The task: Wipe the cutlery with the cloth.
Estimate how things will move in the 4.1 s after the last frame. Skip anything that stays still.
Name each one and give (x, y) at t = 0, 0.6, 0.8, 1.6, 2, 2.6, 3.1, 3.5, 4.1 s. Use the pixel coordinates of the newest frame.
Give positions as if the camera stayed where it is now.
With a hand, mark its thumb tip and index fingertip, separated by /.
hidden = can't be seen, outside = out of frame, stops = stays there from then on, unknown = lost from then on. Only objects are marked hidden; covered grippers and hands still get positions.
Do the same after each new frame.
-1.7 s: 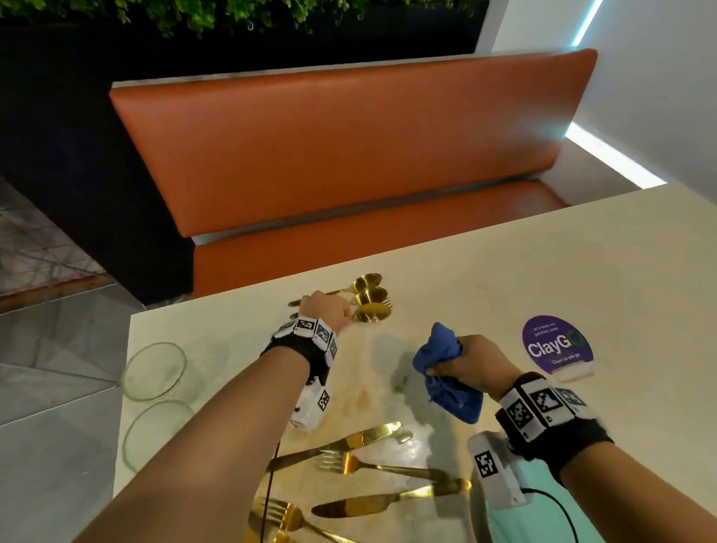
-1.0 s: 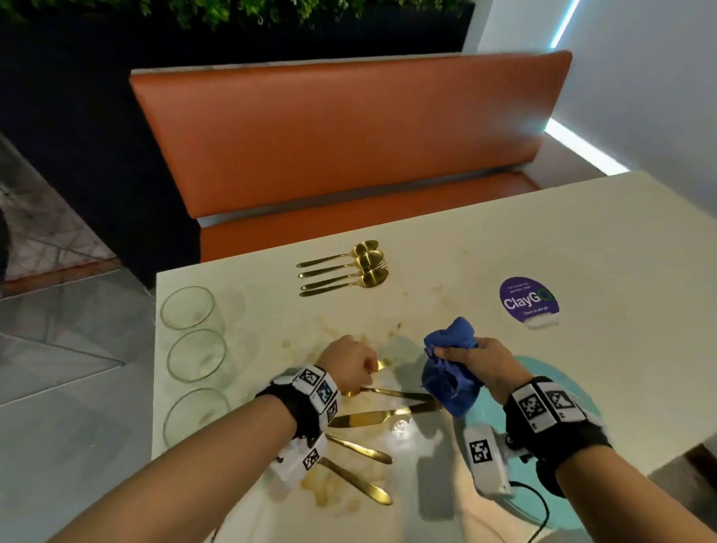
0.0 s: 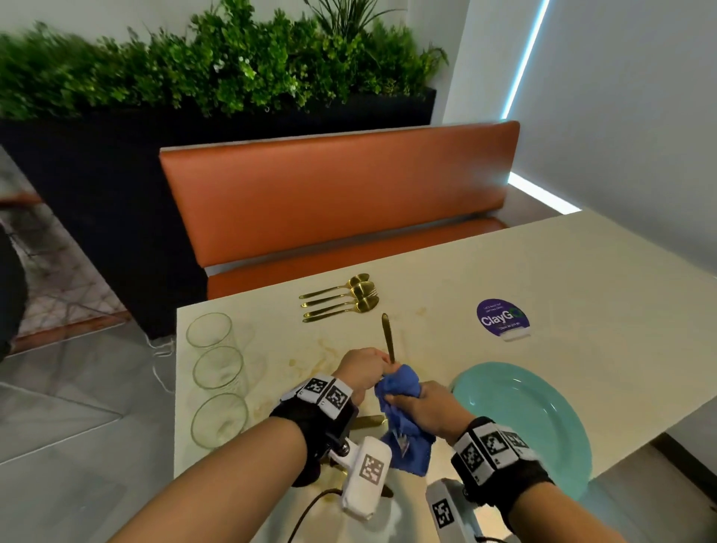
blue cloth: (404, 420) (432, 402) (441, 365) (389, 322) (381, 355) (390, 336) (448, 332) (444, 356) (440, 426)
gold fork: (390, 345) (376, 366) (381, 354) (406, 302) (392, 308) (363, 299) (356, 303) (343, 317) (343, 317)
gold fork: (349, 440) (349, 440) (349, 440) (349, 440) (349, 440) (349, 440) (349, 440) (349, 440) (358, 420)
left hand: (396, 365)/(394, 365) (357, 342)/(346, 308) (341, 346)/(348, 357) (380, 359)/(388, 363) (373, 370)/(371, 375) (367, 293)/(362, 300) (349, 310)/(344, 315) (353, 363)/(356, 361) (345, 424)/(350, 419)
right hand: (388, 397)/(400, 410) (408, 387)/(416, 389) (419, 357)/(422, 361) (388, 304)/(386, 317) (373, 352)/(375, 352) (377, 340)/(385, 333) (437, 336)/(445, 328) (430, 351)/(446, 347) (429, 399)/(435, 418)

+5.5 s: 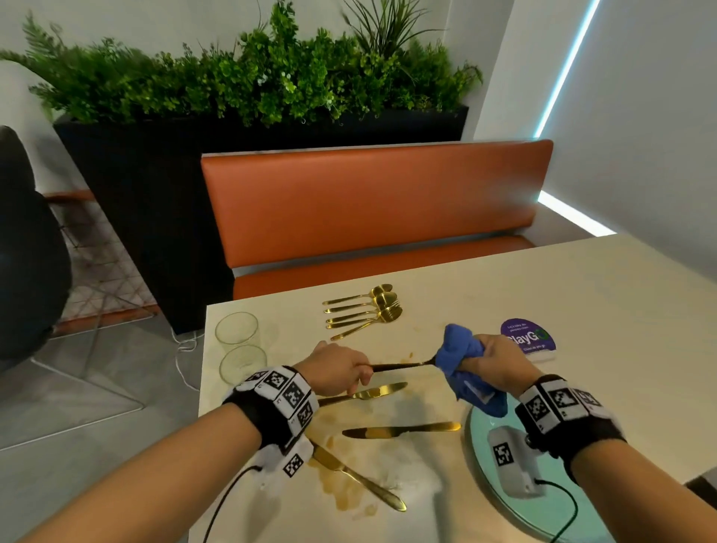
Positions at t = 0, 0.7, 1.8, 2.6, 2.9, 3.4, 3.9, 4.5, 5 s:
blue cloth: (467, 371) (417, 375) (457, 358) (449, 400) (445, 419) (431, 433) (446, 370) (446, 341) (425, 364)
gold fork: (412, 365) (427, 336) (373, 320) (365, 332) stops
gold knife: (358, 395) (358, 395) (358, 395) (360, 393) (357, 395) (385, 387) (399, 398) (443, 328) (430, 319)
left hand: (370, 361)/(369, 382) (406, 369)/(415, 395) (371, 323)/(367, 324) (334, 391)/(336, 389) (337, 406)/(332, 403) (386, 395)/(386, 404) (397, 398)/(400, 406) (410, 362)/(410, 376) (404, 356)/(397, 368)
right hand: (456, 364)/(463, 365) (410, 360)/(411, 367) (446, 354)/(452, 354) (434, 388)/(441, 393) (428, 405)/(439, 409) (427, 404)/(428, 430) (445, 345)/(449, 358) (445, 324)/(445, 327) (414, 350)/(417, 351)

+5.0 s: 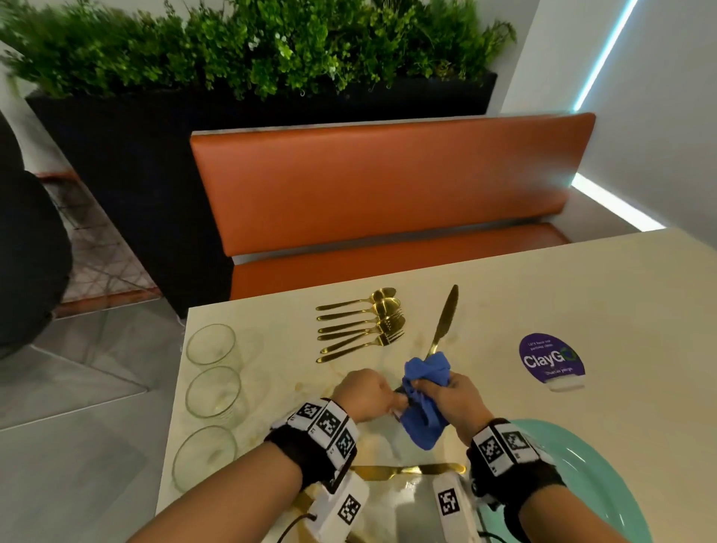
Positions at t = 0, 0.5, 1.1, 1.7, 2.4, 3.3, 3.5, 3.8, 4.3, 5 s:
blue cloth: (425, 400) (399, 374) (437, 385) (461, 418) (478, 466) (401, 492) (422, 476) (453, 411) (466, 356) (396, 392)
gold knife: (432, 350) (389, 323) (295, 326) (301, 332) stops
gold knife: (406, 470) (406, 470) (406, 470) (406, 470) (418, 465) (361, 389) (354, 398) (368, 393) (381, 388) (408, 356)
left hand: (401, 389)/(392, 401) (392, 330)/(390, 338) (302, 341)/(287, 351) (392, 418)/(391, 410) (398, 476)/(388, 465) (369, 375)/(371, 375) (349, 364)/(337, 341) (322, 385)/(327, 389) (334, 402)/(342, 411) (380, 417)/(374, 423)
right hand: (413, 380)/(416, 384) (385, 369)/(391, 367) (422, 373)/(431, 378) (447, 402)/(457, 411) (462, 438)/(472, 454) (386, 468)/(395, 476) (401, 456)/(410, 461) (437, 393)/(440, 398) (466, 333)/(464, 342) (386, 373)/(388, 382)

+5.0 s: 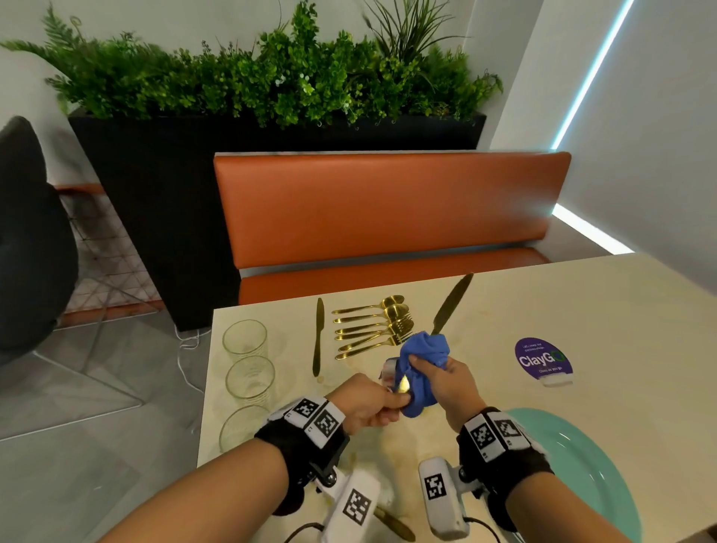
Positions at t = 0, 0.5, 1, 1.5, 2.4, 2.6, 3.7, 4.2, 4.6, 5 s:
blue cloth: (419, 372) (407, 387) (395, 362) (418, 369) (440, 439) (448, 458) (418, 470) (487, 390) (443, 347) (421, 363)
gold knife: (435, 333) (400, 336) (315, 309) (308, 327) stops
gold knife: (388, 519) (388, 519) (388, 519) (388, 519) (355, 506) (357, 509) (391, 378) (412, 363) (434, 341) (432, 322)
left hand: (406, 393)/(401, 398) (398, 345)/(405, 345) (310, 305)/(307, 314) (308, 340)/(300, 344) (353, 486)/(361, 484) (349, 491)/(359, 480) (394, 367)/(397, 365) (369, 353)/(368, 357) (400, 379)/(406, 396) (410, 375)/(418, 387)
right hand: (409, 356)/(412, 362) (392, 372)/(398, 373) (380, 357)/(395, 359) (403, 360)/(413, 364) (428, 423)/(443, 434) (437, 440)/(453, 453) (402, 453)/(414, 455) (471, 382)/(480, 383) (438, 331)/(440, 332) (407, 351)/(411, 350)

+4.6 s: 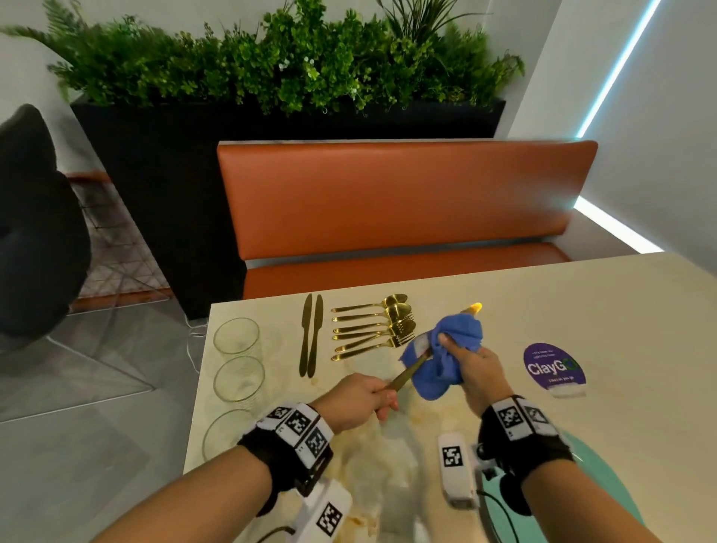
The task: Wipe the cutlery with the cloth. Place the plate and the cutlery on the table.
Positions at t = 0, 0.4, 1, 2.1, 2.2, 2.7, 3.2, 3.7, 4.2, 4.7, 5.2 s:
blue cloth: (441, 356) (416, 373) (396, 385) (403, 365) (401, 362) (409, 454) outside outside outside outside outside
gold knife: (429, 353) (429, 331) (389, 332) (302, 319) (304, 335) stops
left hand: (394, 389)/(398, 409) (404, 385)/(411, 400) (384, 340)/(387, 340) (332, 325)/(321, 331) (370, 327)/(364, 347) (410, 391)/(409, 394) (371, 467)/(377, 483) (223, 537)/outside outside outside outside
right hand: (436, 339)/(438, 341) (403, 359)/(406, 359) (383, 377)/(386, 375) (396, 357)/(395, 352) (400, 361)/(396, 352) (423, 437)/(392, 431) (412, 517)/(412, 484) outside outside outside outside

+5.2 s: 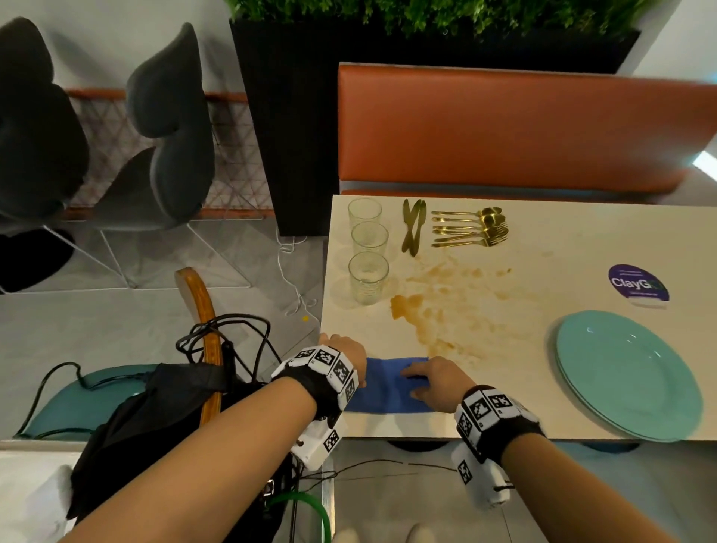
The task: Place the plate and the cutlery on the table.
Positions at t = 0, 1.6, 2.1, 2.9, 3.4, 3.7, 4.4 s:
teal plate: (627, 374) outside outside outside stops
teal plate: hidden (590, 317) (586, 280) (623, 342) (634, 381) (653, 385) (635, 371)
teal plate: hidden hidden hidden hidden (609, 305) (560, 265) (605, 270)
left hand: (363, 382)/(353, 368) (610, 282)/(605, 286) (607, 256)/(596, 258) (638, 301)/(630, 300) (601, 293)/(591, 293) (542, 258)/(528, 254) (577, 254)/(563, 253)
right hand: (416, 388)/(402, 372) outside outside outside outside (714, 415)/(709, 417) (698, 353)/(696, 372)

